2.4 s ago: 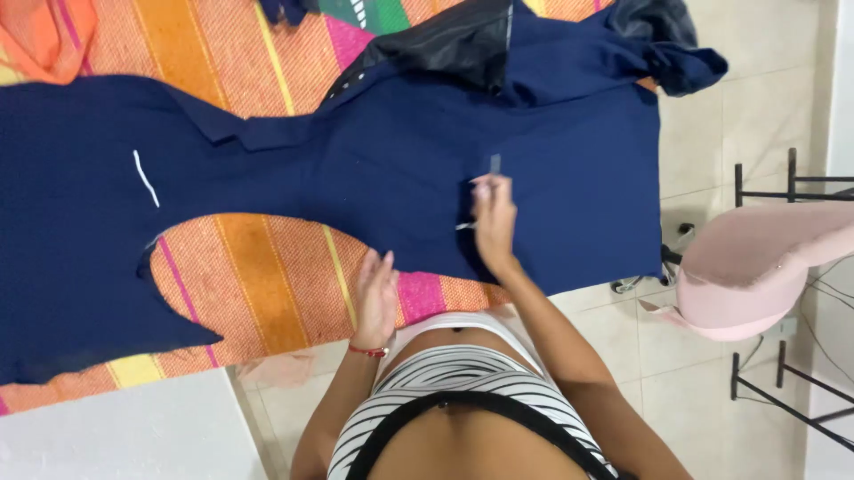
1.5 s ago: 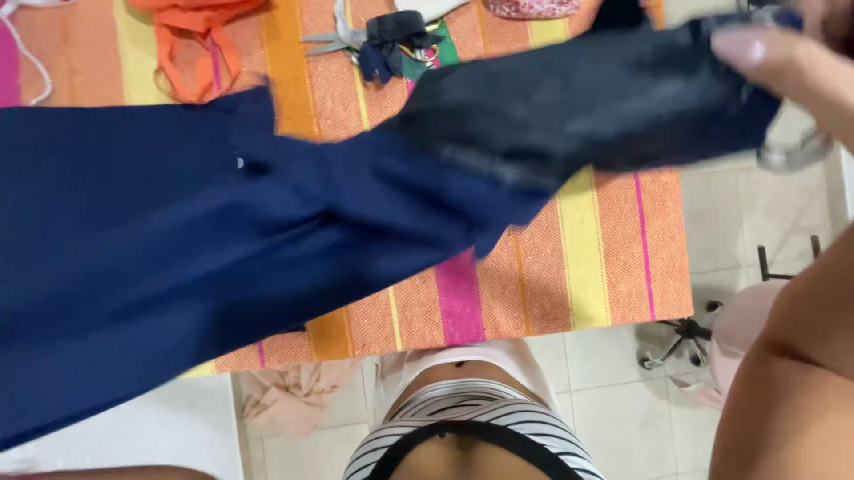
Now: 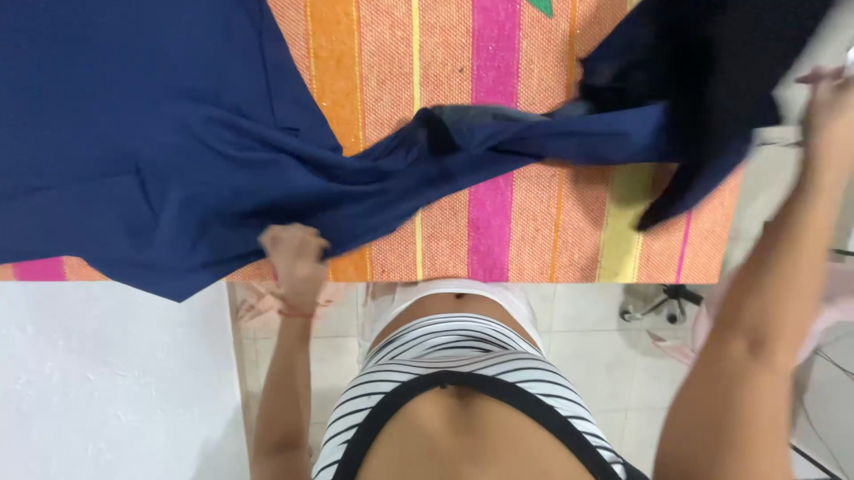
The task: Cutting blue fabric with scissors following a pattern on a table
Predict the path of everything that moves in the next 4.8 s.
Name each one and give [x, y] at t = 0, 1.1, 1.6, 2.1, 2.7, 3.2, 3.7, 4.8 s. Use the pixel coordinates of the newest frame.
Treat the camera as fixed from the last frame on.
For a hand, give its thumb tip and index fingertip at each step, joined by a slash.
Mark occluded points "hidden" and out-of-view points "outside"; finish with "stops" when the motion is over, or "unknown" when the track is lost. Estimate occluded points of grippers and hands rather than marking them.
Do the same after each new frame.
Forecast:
navy blue garment: [287, 187] [305, 207] [312, 209] [328, 198] [309, 199] [303, 192] [308, 178] hidden
silver scissors: hidden [643, 163] [616, 171] [755, 118] [594, 227] [586, 168] [747, 230] hidden
left hand: [316, 253]/[321, 246] [415, 298]/[420, 278] [336, 274]/[317, 275] [344, 273]/[306, 276] [338, 260]/[330, 257] [317, 226]/[317, 201] [271, 212]/[276, 183] unknown
right hand: [803, 73]/[820, 82] [674, 112]/[655, 118] [681, 136]/[648, 144] [823, 33]/[815, 42] [606, 190]/[604, 180] [635, 123]/[628, 141] outside unknown

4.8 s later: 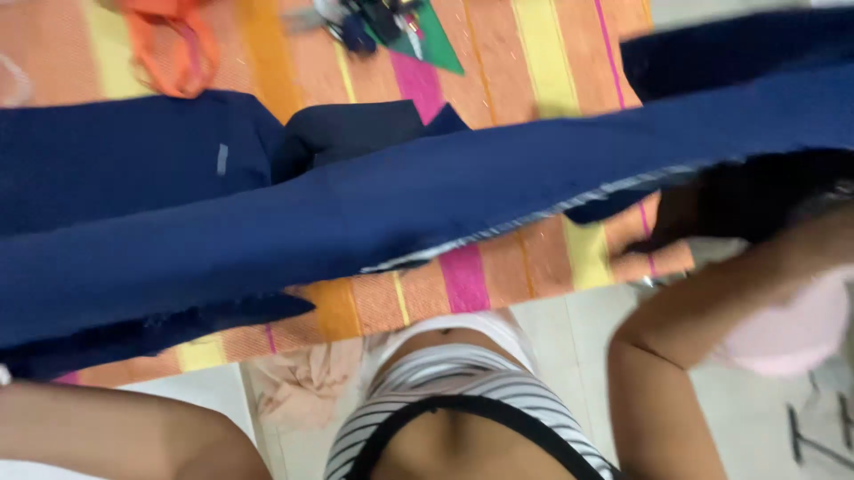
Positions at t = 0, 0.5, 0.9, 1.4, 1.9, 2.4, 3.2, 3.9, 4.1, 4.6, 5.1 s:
navy blue garment: hidden hidden [306, 124] [350, 231] [385, 223] [410, 202] [558, 142] [417, 199] [395, 209] [385, 227] [386, 208]
silver scissors: hidden hidden [742, 163] [616, 295] [645, 273] [661, 305] [772, 186] [697, 236] [702, 230] [783, 260] [577, 165]

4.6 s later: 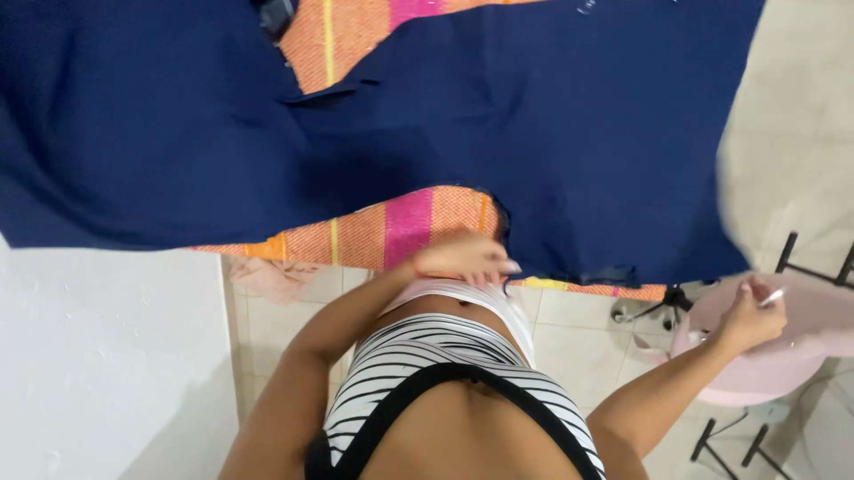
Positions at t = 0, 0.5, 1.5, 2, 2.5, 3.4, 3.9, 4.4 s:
navy blue garment: [347, 147] [333, 135] [259, 134] [249, 110] [227, 84] [245, 69] [220, 78] [219, 66]
silver scissors: [741, 317] [556, 148] [551, 115] stops
white tailor's chalk: hidden [510, 99] [544, 109] stops
left hand: [509, 258]/[502, 264] [325, 53]/[311, 47] [236, 242]/[234, 244] [104, 207]/[88, 222] [129, 240]/[107, 227] [59, 191]/[85, 206] outside [99, 40]/[36, 6]
right hand: [749, 279]/[757, 273] [539, 115]/[516, 64] [300, 49]/[316, 12] unknown

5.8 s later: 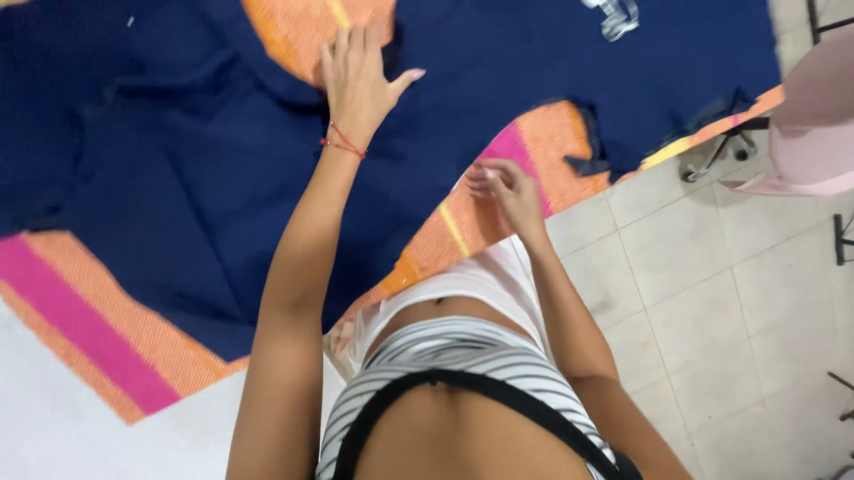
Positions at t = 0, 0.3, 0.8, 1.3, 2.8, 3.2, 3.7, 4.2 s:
navy blue garment: [300, 147] [394, 127] [401, 141] [388, 141] stops
left hand: [418, 72]/[377, 33] [388, 39]/[380, 36] [481, 170]/[477, 127] [412, 233]/[410, 204] [459, 129]/[461, 89] [349, 224]/[309, 222] [340, 276]/[311, 274] [359, 279]/[343, 257]
right hand: [483, 172]/[477, 164] [508, 161]/[492, 154] [562, 71]/[553, 74] [557, 102]/[550, 116] [492, 66]/[468, 39] [466, 82]/[460, 38] [416, 249]/[380, 232] [449, 244]/[427, 246]

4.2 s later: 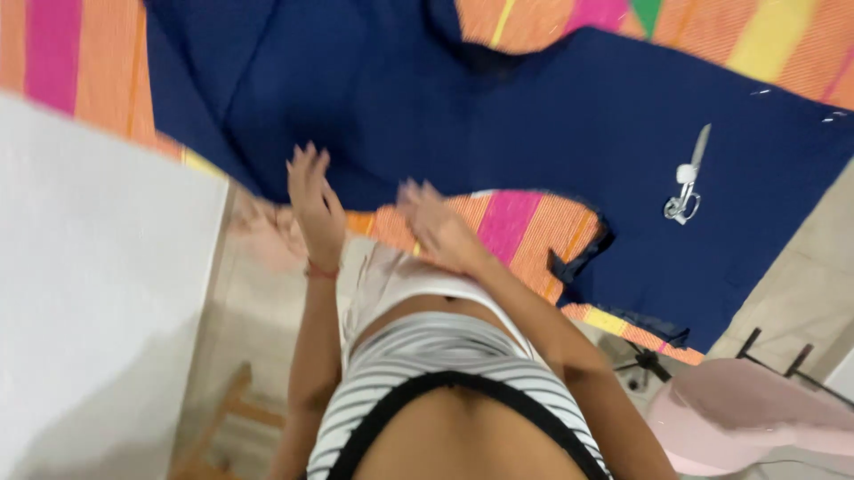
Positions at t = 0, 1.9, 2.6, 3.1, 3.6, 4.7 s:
left hand: [321, 181]/[328, 153] [307, 132]/[314, 117] [308, 133]/[317, 118] [309, 131]/[320, 118] [315, 133]/[336, 127] [318, 139]/[337, 137]
right hand: [411, 227]/[394, 212] [639, 181]/[633, 184] [639, 180]/[635, 184] [638, 180]/[635, 186] [637, 180]/[634, 186] [647, 106]/[650, 100]

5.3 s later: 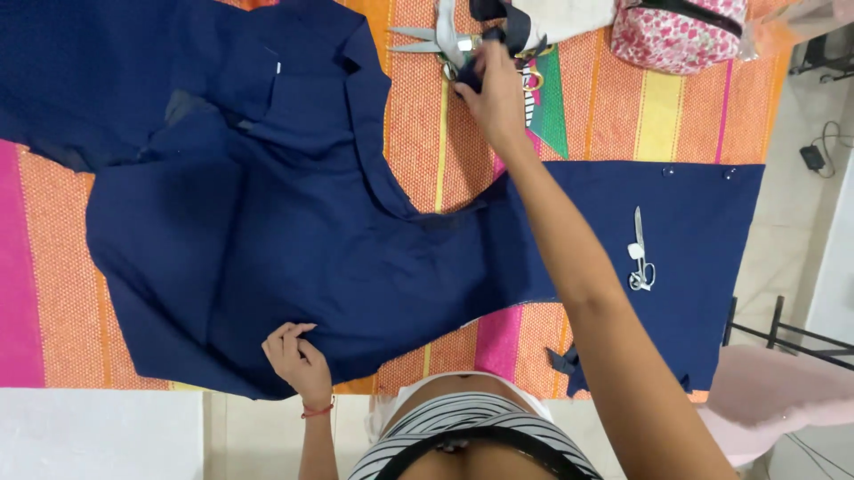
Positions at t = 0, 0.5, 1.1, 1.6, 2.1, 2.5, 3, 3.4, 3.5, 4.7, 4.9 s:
white tailor's chalk: [635, 251] [635, 251] [635, 251] [635, 251] [635, 251] [635, 251] [635, 251] [635, 251] [635, 251] [487, 296] [475, 297]
curved white and navy fabric strip: [454, 47] [471, 134] [521, 214] [491, 314] [501, 297] [503, 300] [511, 299] [514, 295] [516, 296] [477, 309] [472, 307]
left hand: [292, 343]/[313, 326] [292, 345]/[312, 328] [352, 309]/[348, 295] [469, 314]/[454, 320] [460, 312]/[455, 315] [457, 316]/[451, 320] [458, 315]/[451, 320] [460, 315]/[453, 321] [461, 316]/[454, 322] [529, 344]/[513, 313] [526, 344]/[512, 315]
right hand: [460, 79]/[478, 54] [515, 140]/[529, 114] [530, 216]/[558, 174] [509, 348]/[512, 324] [536, 290]/[538, 284] [547, 294]/[550, 290] [564, 293]/[573, 296] [609, 284]/[611, 285] [627, 276]/[634, 277] [487, 296]/[487, 294] [472, 297]/[476, 297]

